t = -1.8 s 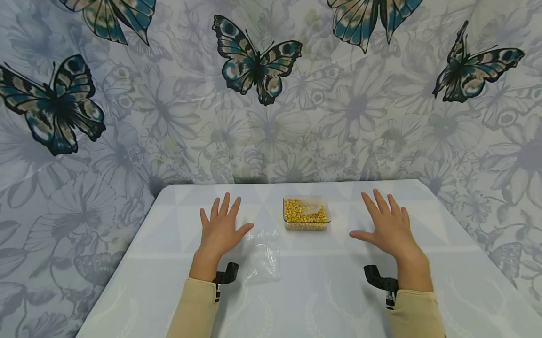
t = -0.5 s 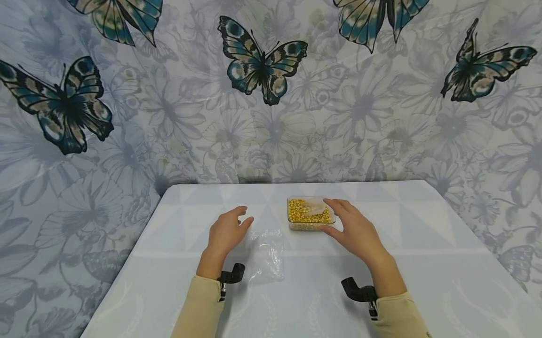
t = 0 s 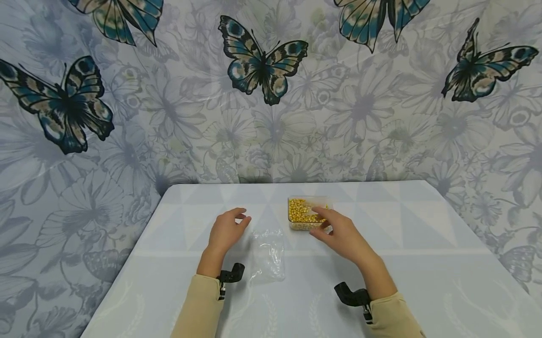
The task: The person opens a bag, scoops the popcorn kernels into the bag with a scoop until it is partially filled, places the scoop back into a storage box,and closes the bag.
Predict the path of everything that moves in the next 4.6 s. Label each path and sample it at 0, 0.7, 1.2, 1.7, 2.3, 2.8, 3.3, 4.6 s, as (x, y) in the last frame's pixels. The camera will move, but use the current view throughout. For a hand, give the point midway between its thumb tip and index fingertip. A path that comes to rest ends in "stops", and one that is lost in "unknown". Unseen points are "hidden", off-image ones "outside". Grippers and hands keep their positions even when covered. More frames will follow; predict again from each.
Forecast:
clear plastic bag: (268, 255) (268, 255) (268, 255) (269, 256) (275, 260) (277, 260) (285, 253) (294, 243)
left hand: (248, 215) (249, 224) (252, 230) (256, 234) (256, 239) (259, 237) (264, 232) (283, 225)
right hand: (312, 223) (294, 241) (288, 249) (286, 250) (288, 259) (289, 251) (289, 247) (305, 223)

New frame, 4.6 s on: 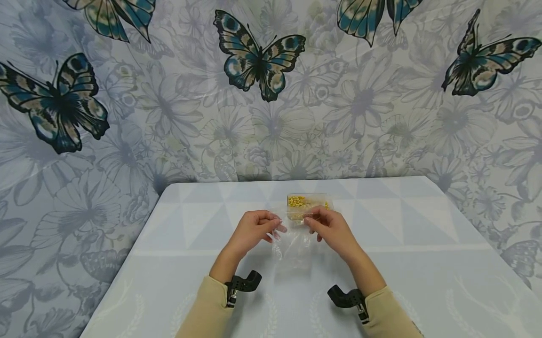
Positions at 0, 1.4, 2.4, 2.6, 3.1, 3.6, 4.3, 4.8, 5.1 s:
left hand: (281, 224) (282, 214) (300, 223) (299, 223) (297, 223) (296, 223) (294, 223) (295, 226) (297, 227)
right hand: (304, 220) (306, 219) (301, 219) (302, 218) (298, 222) (295, 224) stops

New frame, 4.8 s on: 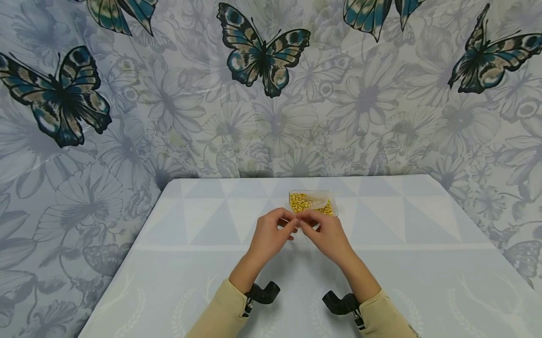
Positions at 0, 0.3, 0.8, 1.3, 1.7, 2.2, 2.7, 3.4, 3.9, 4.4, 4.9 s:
clear plastic bag: (298, 231) (299, 231) (300, 230) (300, 228) (300, 226) (300, 224) (301, 220) (303, 219) (305, 220) (305, 223) (303, 228)
left hand: (298, 223) (299, 224) (299, 222) (299, 220) (298, 219) (296, 218) (289, 215) (287, 214) (295, 213) (304, 221) (302, 224)
right hand: (296, 222) (299, 224) (299, 223) (298, 219) (300, 218) (303, 217) (312, 214) (320, 211) (317, 213) (309, 217) (304, 220)

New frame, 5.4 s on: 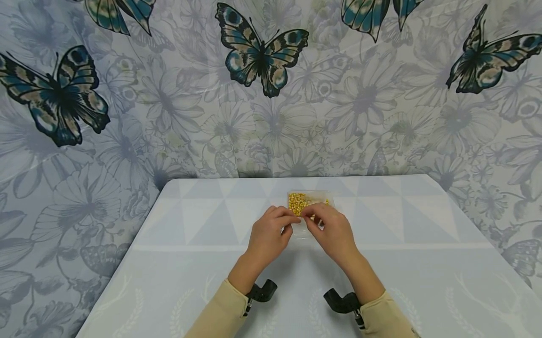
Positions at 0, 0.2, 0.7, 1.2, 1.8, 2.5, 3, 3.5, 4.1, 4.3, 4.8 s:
clear plastic bag: (301, 228) (300, 228) (298, 226) (297, 226) (298, 225) (297, 221) (294, 218) (292, 218) stops
left hand: (294, 223) (292, 223) (291, 218) (290, 220) (289, 222) (287, 219) (281, 214) (278, 211) stops
right hand: (304, 219) (305, 223) (304, 223) (303, 225) (304, 223) (306, 217) (330, 204) (338, 208) stops

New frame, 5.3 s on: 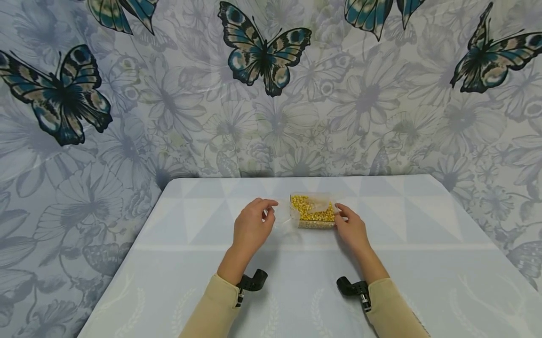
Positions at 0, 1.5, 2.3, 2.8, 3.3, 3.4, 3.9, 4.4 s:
clear plastic bag: (287, 216) (270, 213) stops
clear storage box of popcorn kernels: (313, 212) (311, 227) (303, 230) stops
translucent plastic scoop: (322, 204) (320, 217) (312, 222) stops
left hand: (274, 209) (258, 206) (257, 207) (257, 207) (256, 207) (256, 207) (256, 205) (259, 202)
right hand: (338, 210) (333, 226) (325, 232) (321, 237) (327, 215) (327, 215) (325, 220) (326, 220)

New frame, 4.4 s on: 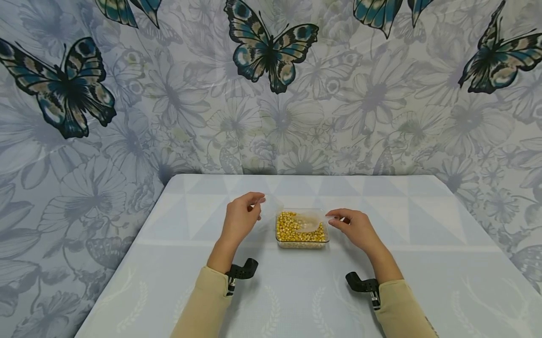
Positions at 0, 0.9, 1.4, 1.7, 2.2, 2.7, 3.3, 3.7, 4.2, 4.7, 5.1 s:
translucent plastic scoop: (312, 222) (311, 221) (310, 222) (309, 221) (308, 215) (310, 207) (311, 200) (305, 203) (301, 206) stops
left hand: (262, 200) (262, 198) (260, 199) (261, 199) (263, 200) (266, 200) (270, 203) (273, 204) stops
right hand: (329, 220) (329, 220) (329, 219) (329, 219) (336, 214) (341, 208) (343, 202) (336, 203) (332, 203) stops

